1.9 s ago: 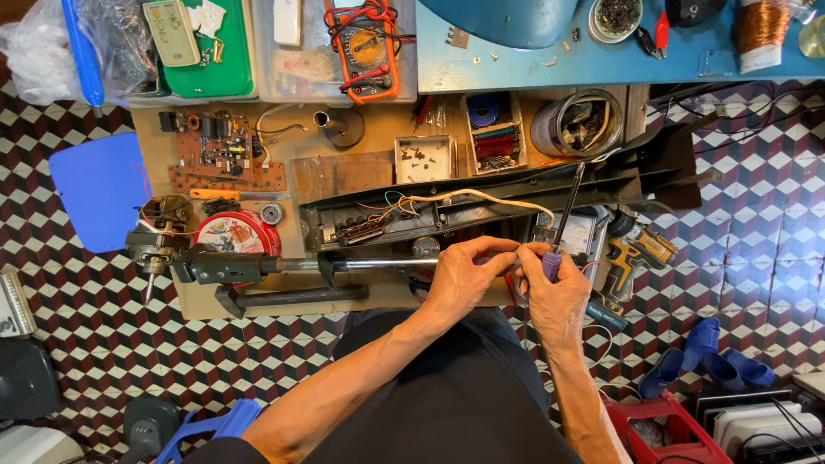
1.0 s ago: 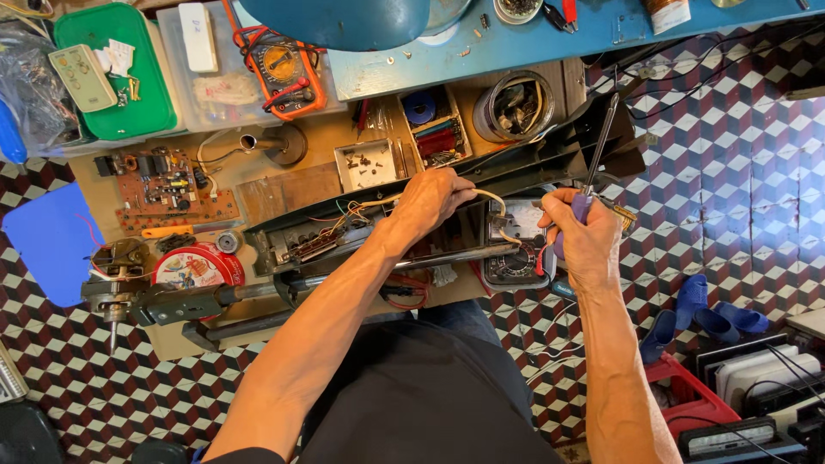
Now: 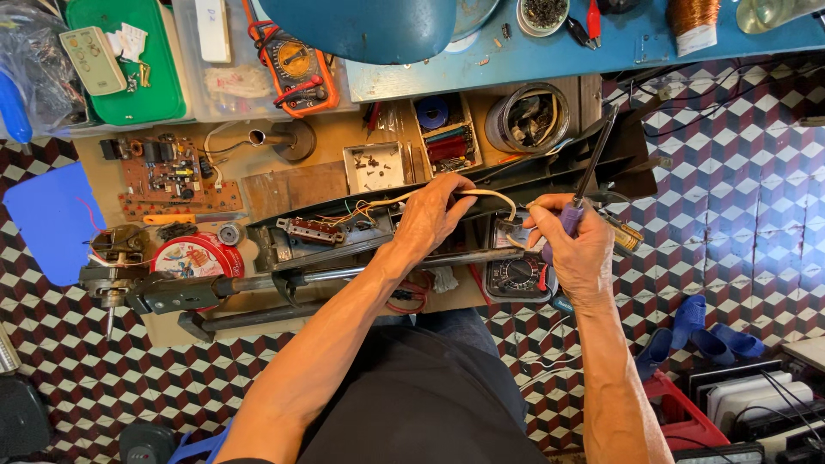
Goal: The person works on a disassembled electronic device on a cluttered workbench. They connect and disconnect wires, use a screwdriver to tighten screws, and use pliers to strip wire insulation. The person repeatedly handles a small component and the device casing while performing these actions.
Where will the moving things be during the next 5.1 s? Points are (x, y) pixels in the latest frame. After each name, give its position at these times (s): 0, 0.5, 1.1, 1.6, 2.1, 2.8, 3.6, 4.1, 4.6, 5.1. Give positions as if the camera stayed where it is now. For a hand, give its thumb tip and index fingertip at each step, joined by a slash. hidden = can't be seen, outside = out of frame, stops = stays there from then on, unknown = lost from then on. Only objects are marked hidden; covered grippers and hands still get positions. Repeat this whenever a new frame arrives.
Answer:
purple-handled screwdriver: (577, 200) (530, 247) (496, 269) (456, 289) (556, 316) (554, 241) (543, 252) (492, 278) (420, 307) (465, 340)
cream electrical cable: (464, 192) (435, 194) stops
left hand: (473, 200)/(469, 185) (475, 269)/(481, 252) (444, 274)/(453, 263) (421, 282)/(435, 274) (414, 264)/(433, 264) (474, 260)/(492, 250) (481, 276)/(492, 267) (442, 304)/(448, 289) (348, 323)/(357, 308) (303, 305)/(316, 288)
right hand: (536, 210)/(536, 206) (498, 259)/(492, 252) (464, 271)/(462, 263) (433, 286)/(437, 282) (523, 298)/(518, 293) (520, 251)/(508, 243) (509, 271)/(502, 259) (463, 295)/(459, 290) (396, 326)/(389, 317) (455, 342)/(468, 334)

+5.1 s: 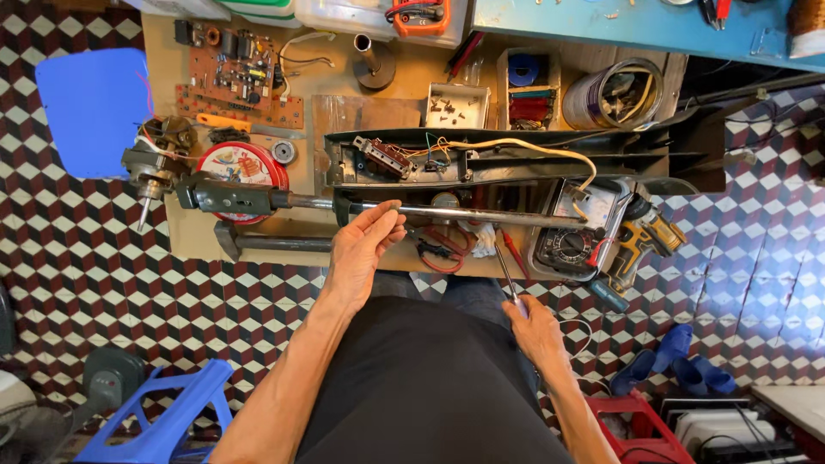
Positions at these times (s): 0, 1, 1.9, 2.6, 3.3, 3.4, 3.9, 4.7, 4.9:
purple-handled screwdriver: (516, 296) (484, 231) hidden (481, 233) stops
cream electrical cable: (525, 144) (525, 144) (525, 144) (525, 144) (525, 144) (525, 144) (535, 131) (572, 141) (579, 140)
left hand: (388, 215)/(397, 205) (415, 230)/(423, 224) (510, 217)/(518, 222) (564, 170)/(566, 162) (457, 207)/(455, 202) (460, 196)/(458, 189) (494, 132)/(501, 110) (562, 147)/(555, 137) (558, 137)/(549, 142)
right hand: (505, 297)/(514, 295) (481, 235)/(489, 227) (525, 230)/(525, 218) (618, 224)/(612, 220) (608, 196)/(606, 193) (616, 189)/(614, 185) (592, 147)/(589, 146) (600, 155)/(598, 152) (603, 154)/(603, 150)

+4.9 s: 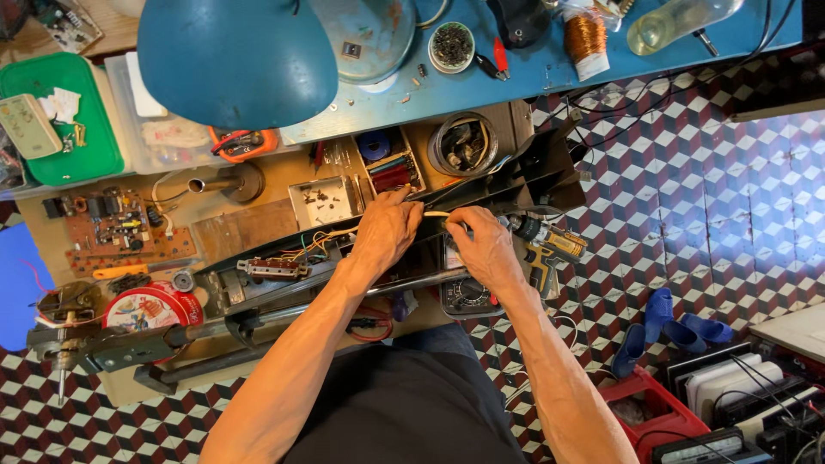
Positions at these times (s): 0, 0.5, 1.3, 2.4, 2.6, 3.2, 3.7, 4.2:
cream electrical cable: (432, 214) (435, 213) (394, 218) (364, 264) (364, 264) (383, 248) (393, 255) (387, 271)
left hand: (417, 212)/(413, 216) (417, 223)/(414, 211) (344, 256)/(341, 243) (414, 314)/(405, 286) (453, 309)/(438, 276) (459, 267)/(443, 255) (448, 266)/(451, 249) (450, 271)/(455, 247)
right hand: (452, 226)/(453, 220) (460, 223)/(462, 218) (452, 228)/(452, 220) (487, 261)/(486, 252) (501, 285)/(499, 277) (485, 265)/(483, 259) (495, 272)/(490, 266) (489, 273)/(484, 267)

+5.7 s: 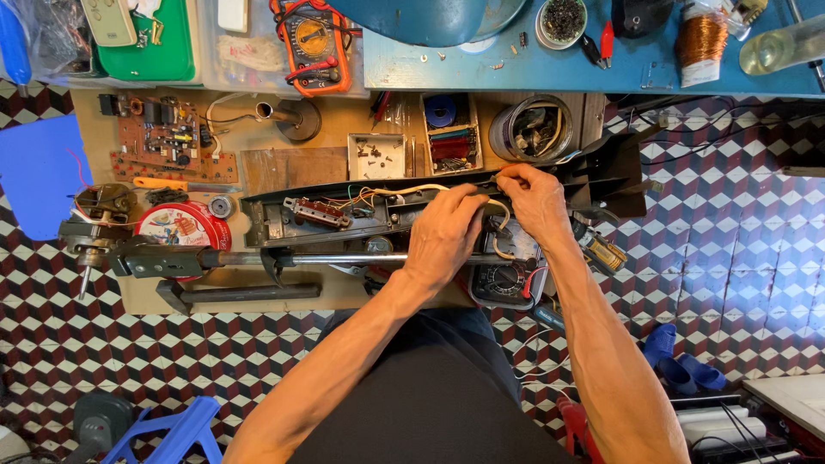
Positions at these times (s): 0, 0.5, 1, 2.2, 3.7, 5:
cream electrical cable: (441, 188) (470, 197) (467, 197) (462, 204) (429, 187) (463, 184)
left hand: (478, 217)/(479, 203) (467, 186)/(464, 180) (469, 185)/(470, 177) (470, 186)/(464, 186) (476, 201)/(476, 193) (463, 191)/(461, 178)
right hand: (504, 179)/(503, 174) (506, 179)/(507, 174) (496, 177)/(499, 174) (487, 182)/(493, 179) (515, 198)/(515, 194) (565, 228)/(561, 223)

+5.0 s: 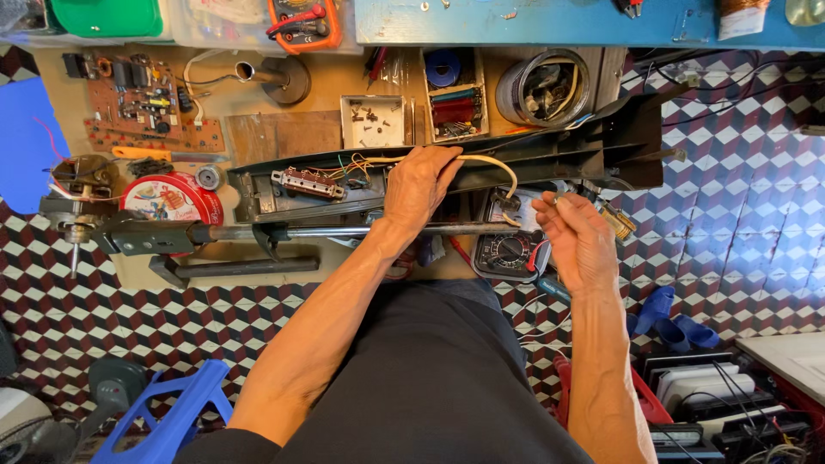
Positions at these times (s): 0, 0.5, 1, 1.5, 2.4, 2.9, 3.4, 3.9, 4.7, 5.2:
cream electrical cable: (459, 157) (462, 176) (437, 165) (417, 177) stops
push-button switch block: (308, 184) (308, 184) (308, 184) (292, 191) (296, 200) (305, 221) (309, 212) (294, 201) stops
blue desk lamp: outside outside outside outside outside (298, 13) stops
left hand: (458, 164)/(457, 150) (466, 182)/(460, 170) (419, 187)/(415, 165) (266, 199)/(246, 176) (283, 213)/(260, 195) (288, 209)/(287, 197) (299, 190)/(298, 196) (288, 189)/(289, 185) (291, 165)/(302, 152) (293, 164)/(298, 143)
right hand: (565, 204)/(562, 199) (559, 195)/(545, 192) (499, 189)/(504, 176) (463, 112)/(471, 117) (377, 11)/outside (334, 239)/(343, 229) (370, 298)/(376, 289) (413, 278)/(420, 272) (496, 297)/(490, 297) (502, 261)/(505, 264)

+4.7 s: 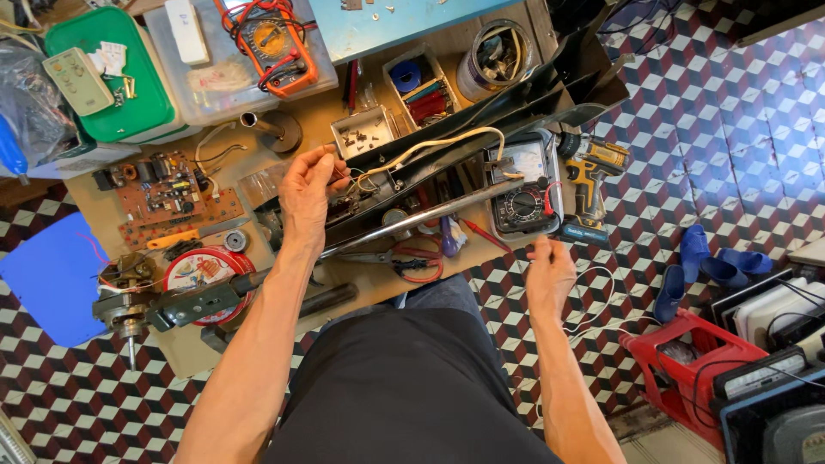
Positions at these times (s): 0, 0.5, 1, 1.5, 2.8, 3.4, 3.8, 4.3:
black analog multimeter: (522, 188) (524, 185) (536, 191) (548, 178) (534, 196) stops
yellow-handled wire stripper: hidden hidden hidden hidden (525, 201) (584, 291) (509, 153) (469, 132)
left hand: (328, 157)/(333, 149) (329, 157)/(328, 144) (316, 140)/(318, 134) (386, 186)/(388, 176) (373, 169)/(372, 165) (364, 167)/(366, 157) (348, 161)/(354, 149) (345, 156)/(355, 150)
right hand: (541, 238)/(536, 244) (534, 208)/(537, 215) (556, 207)/(563, 213) (569, 190)/(582, 192) (535, 207)/(524, 211) (558, 311)/(559, 276) (509, 185)/(520, 145) (452, 160)/(472, 154)

